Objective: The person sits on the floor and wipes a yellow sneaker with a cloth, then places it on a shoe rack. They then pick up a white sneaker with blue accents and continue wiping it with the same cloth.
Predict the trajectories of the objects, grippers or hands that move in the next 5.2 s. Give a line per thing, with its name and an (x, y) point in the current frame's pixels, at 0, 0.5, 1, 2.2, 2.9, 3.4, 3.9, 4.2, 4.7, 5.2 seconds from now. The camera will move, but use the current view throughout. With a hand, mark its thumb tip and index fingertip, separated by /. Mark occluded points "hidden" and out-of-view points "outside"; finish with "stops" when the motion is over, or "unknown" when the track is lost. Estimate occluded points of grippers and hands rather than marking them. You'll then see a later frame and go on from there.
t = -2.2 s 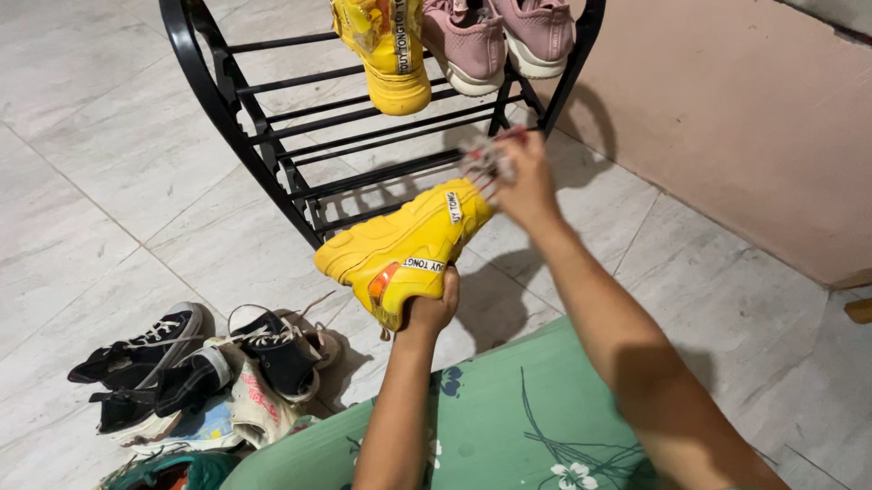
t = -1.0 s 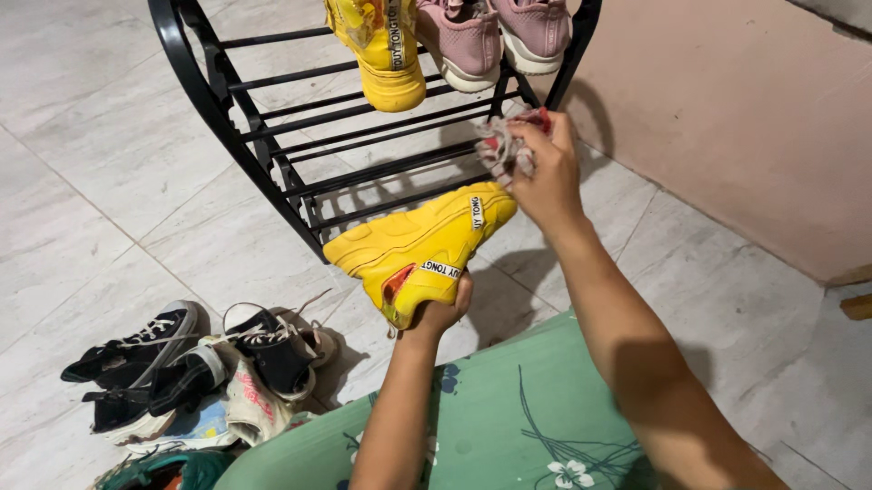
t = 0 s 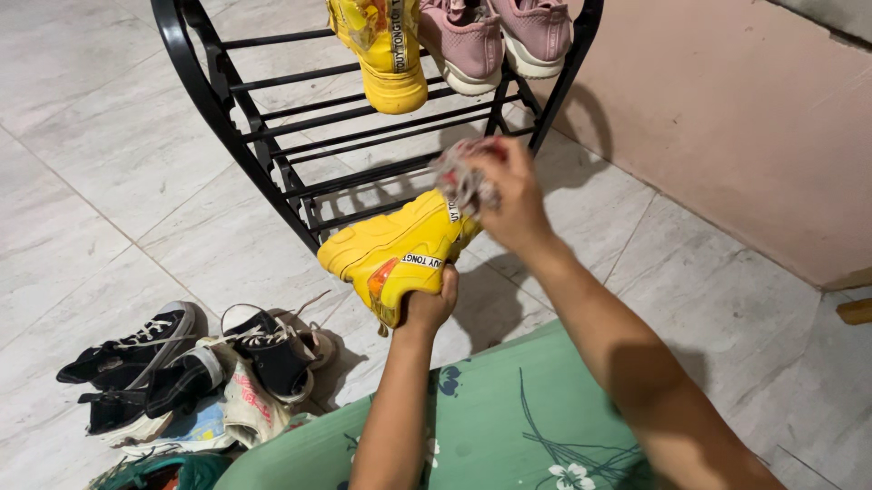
yellow sneaker: (405, 249) (407, 255) (383, 244) (390, 242) (395, 241) (395, 245) (392, 241) (386, 244) (390, 241) (406, 257)
grey and red striped cloth: (467, 174) (437, 208) (438, 210) (426, 212) (435, 215) (447, 188) (420, 228) (413, 226) (477, 164) (442, 203)
left hand: (452, 268)/(450, 250) (457, 273)/(453, 253) (420, 255)/(420, 230) (417, 259)/(421, 236) (413, 257)/(420, 235) (416, 261)/(423, 246) (375, 248)/(402, 230) (369, 252)/(394, 228) (431, 253)/(432, 233) (467, 266)/(465, 250)
right hand: (455, 194)/(460, 161) (450, 227)/(427, 201) (439, 227)/(433, 200) (439, 227)/(424, 199) (436, 231)/(428, 206) (452, 205)/(439, 177) (420, 247)/(412, 221) (425, 240)/(408, 216) (481, 182)/(476, 148) (451, 225)/(434, 194)

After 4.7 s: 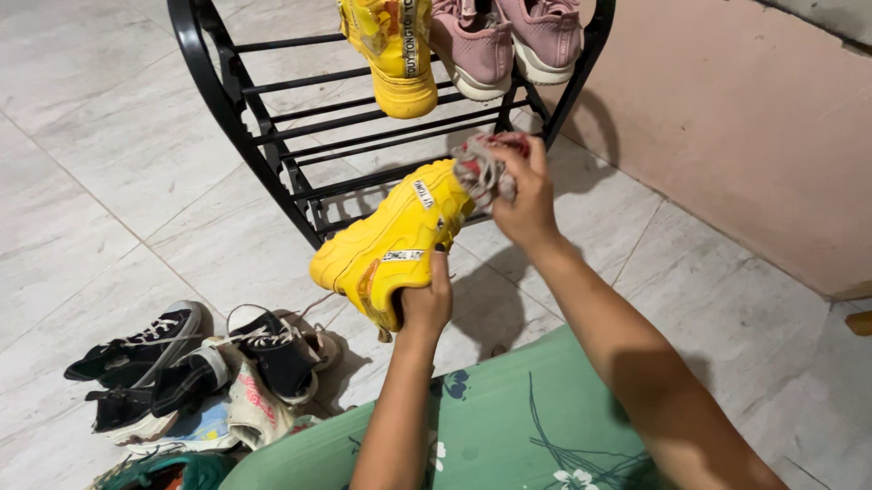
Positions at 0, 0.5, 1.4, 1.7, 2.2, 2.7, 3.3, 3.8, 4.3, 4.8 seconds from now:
yellow sneaker: (398, 242) (413, 258) (412, 237) (414, 241) (414, 229) (420, 235) (410, 229) (430, 233) (437, 225) (405, 235)
grey and red striped cloth: (486, 166) (451, 205) (418, 233) (451, 188) (442, 212) (448, 188) (444, 210) (455, 187) (528, 143) (455, 202)
left hand: (439, 255)/(439, 235) (474, 269)/(472, 252) (380, 255)/(407, 228) (380, 251)/(412, 227) (354, 249)/(402, 215) (364, 250)/(411, 219) (368, 236)/(398, 211) (383, 243)/(419, 220) (391, 240)/(413, 219) (362, 251)/(388, 225)
right hand: (490, 184)/(486, 151) (459, 227)/(443, 196) (428, 251)/(412, 224) (451, 207)/(449, 175) (434, 235)/(437, 204) (454, 205)/(444, 175) (439, 234)/(443, 204) (446, 204)/(454, 169) (529, 141)/(540, 116) (453, 222)/(453, 184)

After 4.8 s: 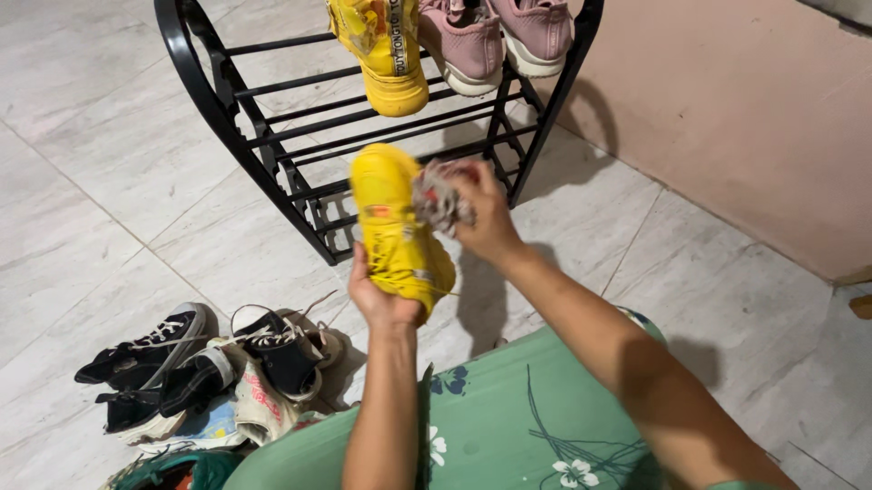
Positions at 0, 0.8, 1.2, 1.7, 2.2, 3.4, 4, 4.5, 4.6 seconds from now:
yellow sneaker: (398, 229) (356, 219) (366, 212) (369, 226) (337, 245) (329, 244) (325, 249) (338, 246) (335, 244)
grey and red striped cloth: (444, 195) (453, 203) (464, 192) (470, 198) (399, 226) (404, 219) (340, 234) (420, 204) (405, 207)
left hand: (356, 246)/(381, 220) (314, 238)/(334, 201) (391, 250)/(391, 231) (405, 269)/(403, 254) (397, 273)/(396, 263) (386, 278)/(390, 266) (393, 271)/(390, 261) (382, 276)/(380, 264) (381, 277)/(380, 264)
right hand: (444, 214)/(442, 178) (462, 197)/(437, 194) (472, 190)/(449, 184) (469, 196)/(467, 170) (413, 249)/(384, 218) (413, 238)/(397, 208) (352, 262)/(332, 221) (431, 217)/(415, 189) (411, 221)/(395, 189)

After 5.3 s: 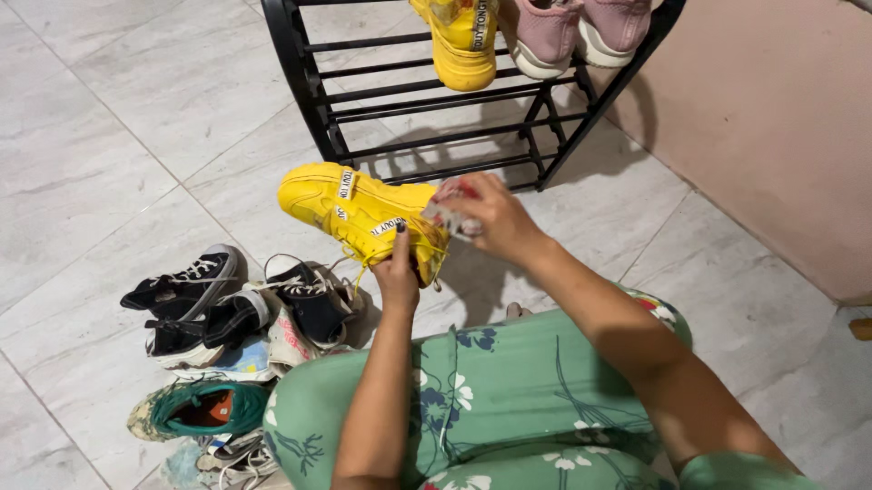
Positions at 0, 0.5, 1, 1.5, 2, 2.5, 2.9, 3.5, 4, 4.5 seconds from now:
yellow sneaker: (371, 218) (372, 219) (353, 225) (365, 222) (370, 214) (369, 212) (376, 213) (389, 228) (401, 218) (398, 227)
grey and red striped cloth: (452, 208) (446, 207) (446, 209) (440, 218) (489, 170) (435, 220) (479, 176) (431, 230) (487, 177) (438, 219)
left hand: (401, 235)/(400, 224) (389, 228)/(398, 217) (363, 225)/(363, 207) (410, 238)/(411, 232) (410, 246)/(412, 242) (431, 251)/(427, 238) (426, 257)/(422, 244) (364, 225)/(404, 204) (422, 233)/(403, 214) (420, 241)/(416, 213)
right hand: (457, 231)/(441, 205) (448, 230)/(436, 191) (458, 223)/(430, 201) (442, 234)/(427, 212) (491, 181)/(485, 151) (441, 241)/(423, 213) (483, 191)/(472, 162) (445, 242)/(424, 214) (488, 189)/(484, 162) (446, 236)/(429, 205)

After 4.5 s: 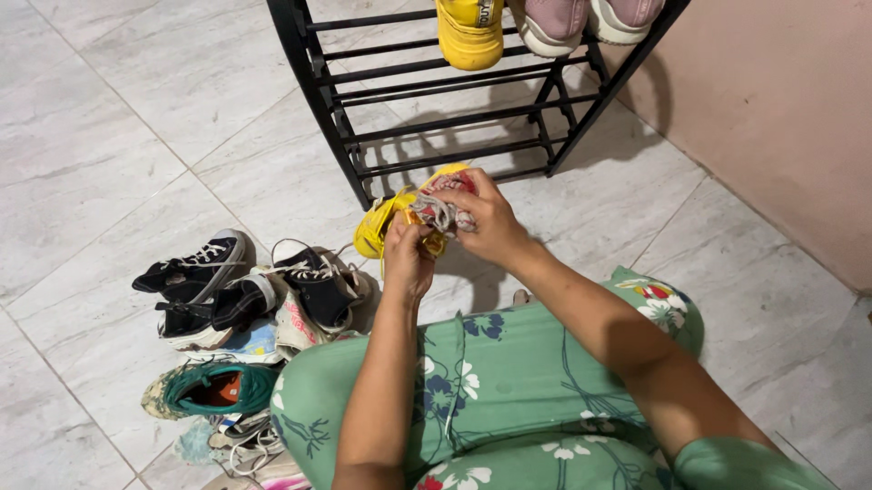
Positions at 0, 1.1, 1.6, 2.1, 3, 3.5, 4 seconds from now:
yellow sneaker: (403, 214) (411, 205) (383, 196) (414, 200) (419, 196) (425, 216) (416, 227)
grey and red striped cloth: (443, 206) (421, 227) (455, 197) (449, 197) (490, 177) (471, 173) (446, 202)
left hand: (425, 228)/(422, 200) (374, 223)/(402, 203) (370, 212)/(365, 195) (403, 220)/(403, 199) (436, 231)/(426, 200) (443, 223)/(443, 216) (377, 218)/(395, 213)
right hand: (451, 223)/(434, 191) (431, 245)/(411, 217) (454, 222)/(443, 193) (444, 209)/(448, 176) (489, 164)/(475, 147) (469, 190)/(467, 159) (442, 222)/(441, 195)

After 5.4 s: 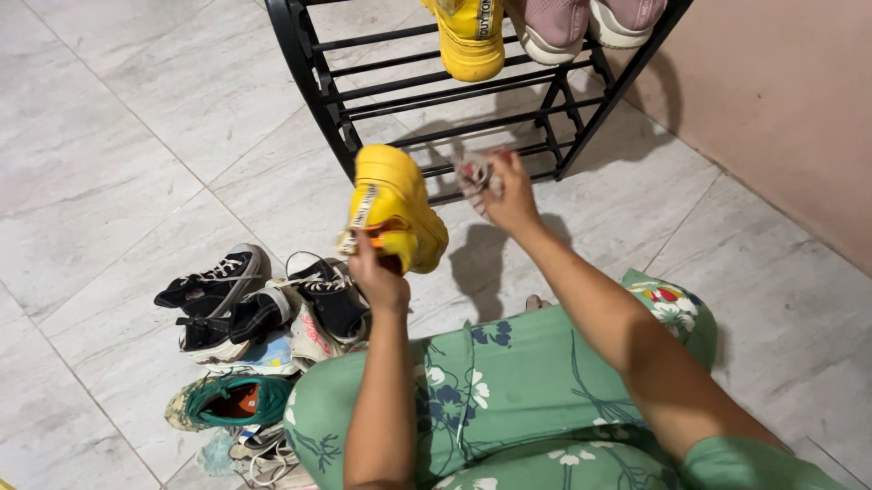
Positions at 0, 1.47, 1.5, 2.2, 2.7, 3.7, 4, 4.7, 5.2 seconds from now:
yellow sneaker: (394, 211) (413, 219) (410, 218) (404, 251) (400, 214) (380, 20) outside (366, 4) (365, 14)
grey and red striped cloth: (478, 174) (453, 192) (453, 194) (477, 227) (495, 248) (431, 100) (419, 77) (401, 73) (404, 91)
left hand: (355, 233)/(373, 214) (353, 228)/(383, 209) (351, 228)/(380, 208) (457, 262)/(444, 243) (487, 273)/(461, 262) (358, 97)/(362, 57) (347, 74)/(363, 38) (351, 59)/(355, 30) (346, 64)/(333, 49)
right hand: (482, 190)/(471, 156) (449, 213)/(449, 176) (450, 218)/(447, 182) (481, 269)/(452, 210) (476, 265)/(480, 220) (386, 100)/(436, 58) (383, 83)/(424, 48) (370, 79)/(410, 52) (384, 94)/(402, 51)

